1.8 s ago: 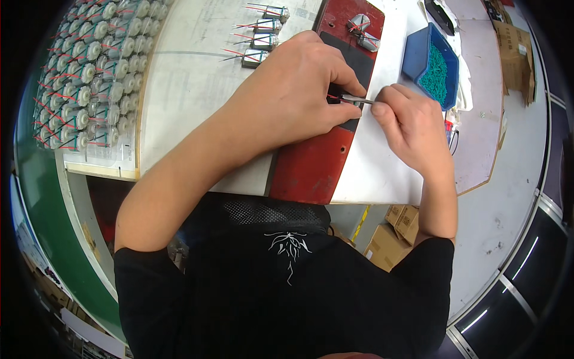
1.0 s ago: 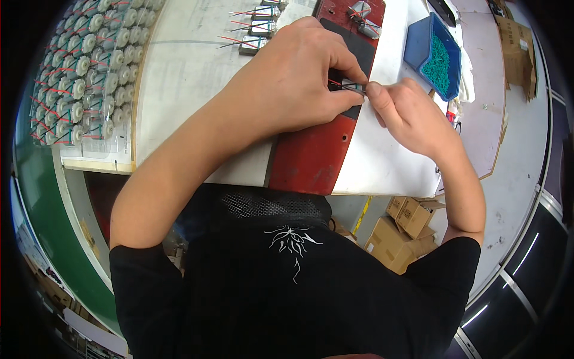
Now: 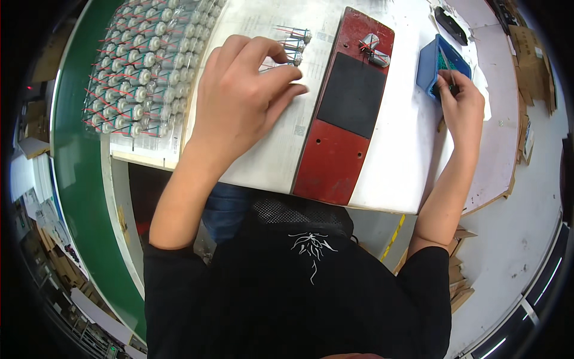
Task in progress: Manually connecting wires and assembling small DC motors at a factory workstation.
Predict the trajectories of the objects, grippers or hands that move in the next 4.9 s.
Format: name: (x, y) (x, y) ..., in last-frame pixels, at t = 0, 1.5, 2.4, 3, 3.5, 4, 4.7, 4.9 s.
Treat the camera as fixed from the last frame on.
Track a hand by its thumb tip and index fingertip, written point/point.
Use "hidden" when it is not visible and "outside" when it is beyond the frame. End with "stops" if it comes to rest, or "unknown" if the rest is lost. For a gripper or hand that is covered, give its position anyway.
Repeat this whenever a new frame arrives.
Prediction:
small flat screwdriver: (448, 76) (443, 118) (413, 93) (404, 94) (405, 115) (379, 102) (375, 102) (375, 100)
small DC motor with wires: (379, 59) (361, 101) (368, 104) (366, 103) (371, 105) (367, 104) stops
left hand: (296, 86)/(294, 76) (374, 109)/(374, 106) (356, 103)/(357, 88) (362, 105)/(364, 87) (368, 111)/(369, 97) (377, 110)/(385, 90) (373, 109)/(375, 93) (374, 107)/(380, 87)
right hand: (438, 76)/(442, 73) (385, 116)/(389, 104) (381, 103)/(380, 97) (370, 104)/(375, 97) (397, 111)/(404, 116) (385, 103)/(396, 115) (376, 103)/(401, 137) (379, 99)/(402, 133)

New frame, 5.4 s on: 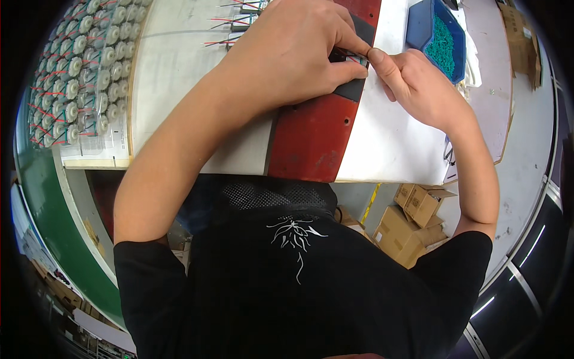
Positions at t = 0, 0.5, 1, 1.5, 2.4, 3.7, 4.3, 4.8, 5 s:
small flat screwdriver: (363, 57) (363, 59) (464, 51) (443, 39) (444, 58) (400, 55) (393, 52) (417, 70) (371, 68)
small DC motor with wires: (355, 59) (355, 59) (259, 89) hidden hidden hidden hidden (229, 50) (229, 50)
small DC motor with wires: outside outside outside outside (352, 63) (352, 67) (350, 66) (360, 67) (354, 65)
left hand: (366, 67)/(373, 46) (360, 68)/(364, 52) (265, 97)/(261, 77) outside (364, 71)/(360, 50) (336, 59)/(340, 44) (350, 68)/(349, 49) (364, 67)/(365, 50) (361, 63)/(359, 45)
right hand: (367, 54)/(397, 93) (368, 63)/(396, 106) (440, 41)/(444, 46) (430, 36)/(434, 35) (401, 47)/(395, 39) (359, 65)/(361, 57) (356, 64)/(360, 54) (397, 73)/(397, 76) (377, 71)/(387, 78)

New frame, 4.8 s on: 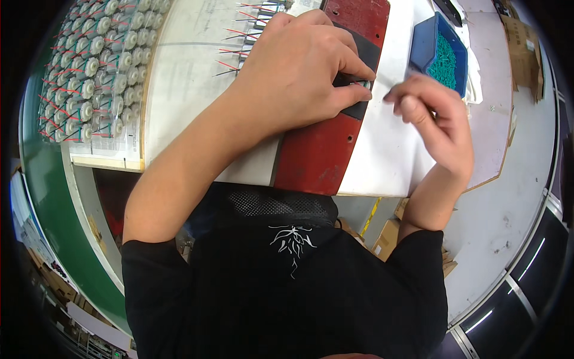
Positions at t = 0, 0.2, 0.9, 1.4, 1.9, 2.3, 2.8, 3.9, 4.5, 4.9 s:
small flat screwdriver: (414, 88) (372, 85) (361, 79) (365, 78) (387, 74) (408, 72) (391, 69) (386, 87) (381, 88) (381, 89)
left hand: (364, 86)/(365, 69) (362, 82)/(360, 64) (362, 86)/(367, 66) (369, 94)/(372, 71) (366, 96)/(376, 68) (369, 94)/(369, 71) (362, 90)/(354, 77) (357, 91)/(352, 75) (350, 91)/(357, 77) (351, 97)/(359, 82)
right hand: (395, 91)/(395, 94) (377, 89)/(386, 95) (366, 80)/(379, 97) (367, 74)/(370, 84) (396, 84)/(388, 94) (368, 86)/(375, 77) (368, 93)/(368, 69) (387, 91)/(396, 102) (380, 95)/(397, 94) (363, 96)/(394, 95)

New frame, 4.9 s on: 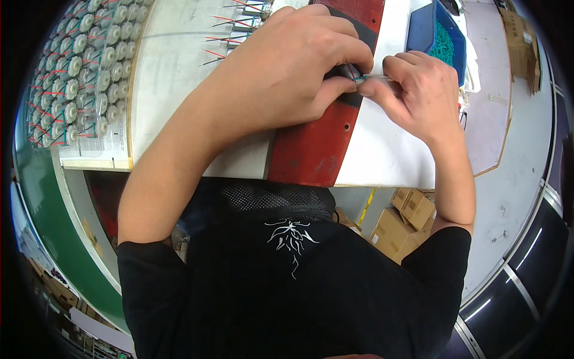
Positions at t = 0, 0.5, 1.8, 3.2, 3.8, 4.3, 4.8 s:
small flat screwdriver: (382, 78) (374, 74) (429, 125) (369, 88) (423, 120) (446, 136) (452, 150)
tiny green plastic clip: (359, 81) hidden (421, 130) hidden hidden (400, 86) (408, 103)
left hand: (352, 84)/(360, 69) (360, 76)/(362, 60) (389, 132)/(402, 117) (244, 91)/(236, 85) (344, 82)/(369, 73) (391, 90)/(395, 61) (395, 101)/(397, 83)
right hand: (364, 85)/(396, 85) (360, 74)/(388, 85) (411, 162)/(420, 103) (343, 83)/(346, 55) (371, 99)/(381, 77) (395, 92)/(410, 84) (403, 106)/(418, 97)

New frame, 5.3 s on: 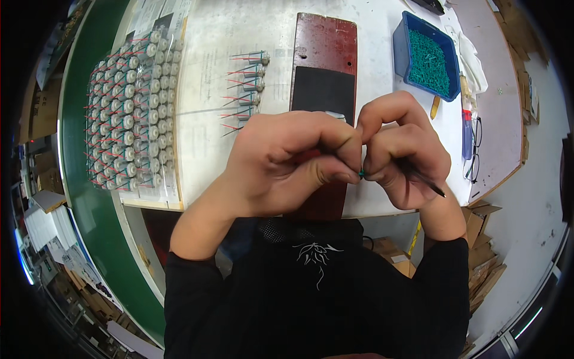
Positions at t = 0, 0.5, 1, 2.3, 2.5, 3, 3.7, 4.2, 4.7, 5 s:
small flat screwdriver: (425, 182) (428, 160) (407, 153) (408, 140) (414, 141) (411, 145) (415, 114) (391, 109) stops
tiny green plastic clip: (361, 174) (370, 160) hidden hidden (350, 132) (352, 133) (375, 95) (351, 114) hidden hidden
left hand: (349, 173)/(351, 157) (358, 173)/(349, 147) (334, 136)/(338, 125) (340, 151)/(337, 132) (340, 142)/(340, 127) (343, 139)/(334, 125) (336, 120)/(332, 88) (334, 128)/(338, 95) stops
right hand: (362, 168)/(362, 155) (367, 164)/(370, 148) (355, 143)/(356, 127) (355, 155)/(356, 145) (359, 150)/(359, 142) (358, 147)/(363, 133) (383, 99)/(385, 99) (352, 116)/(354, 109) (350, 117)/(352, 108) (348, 116)/(352, 104)

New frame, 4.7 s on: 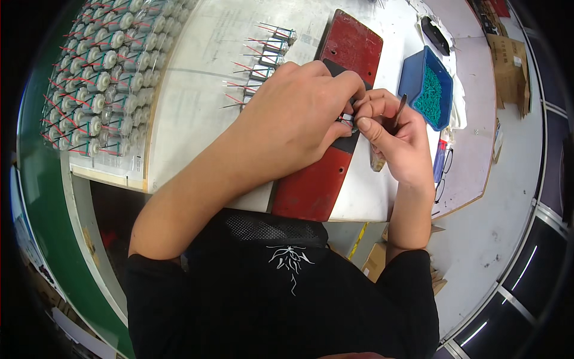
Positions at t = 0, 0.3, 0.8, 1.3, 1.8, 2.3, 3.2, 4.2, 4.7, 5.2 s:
small flat screwdriver: (393, 124) (392, 126) (393, 124) (391, 126) (400, 136) (373, 129) (358, 122) (356, 120) (414, 126) (406, 126)
small DC motor with wires: (347, 121) (349, 122) (349, 121) (348, 120) (351, 122) (350, 123) (350, 124) (350, 123) (349, 123) (263, 153)
left hand: (342, 127)/(354, 99) (342, 128)/(354, 101) (342, 128)/(352, 104) (343, 128)/(351, 105) (346, 128)/(351, 115) (347, 128)/(352, 113) (344, 125)/(351, 113) (347, 127)/(354, 114) (340, 128)/(350, 113) (256, 164)/(274, 140)
right hand: (356, 123)/(358, 115) (354, 121)/(359, 111) (355, 121)/(361, 102) (353, 120)/(361, 105) (393, 110)/(391, 112) (379, 128)/(381, 135) (360, 119)/(372, 135) (358, 120)/(378, 143) (422, 102)/(401, 141) (435, 92)/(402, 129)

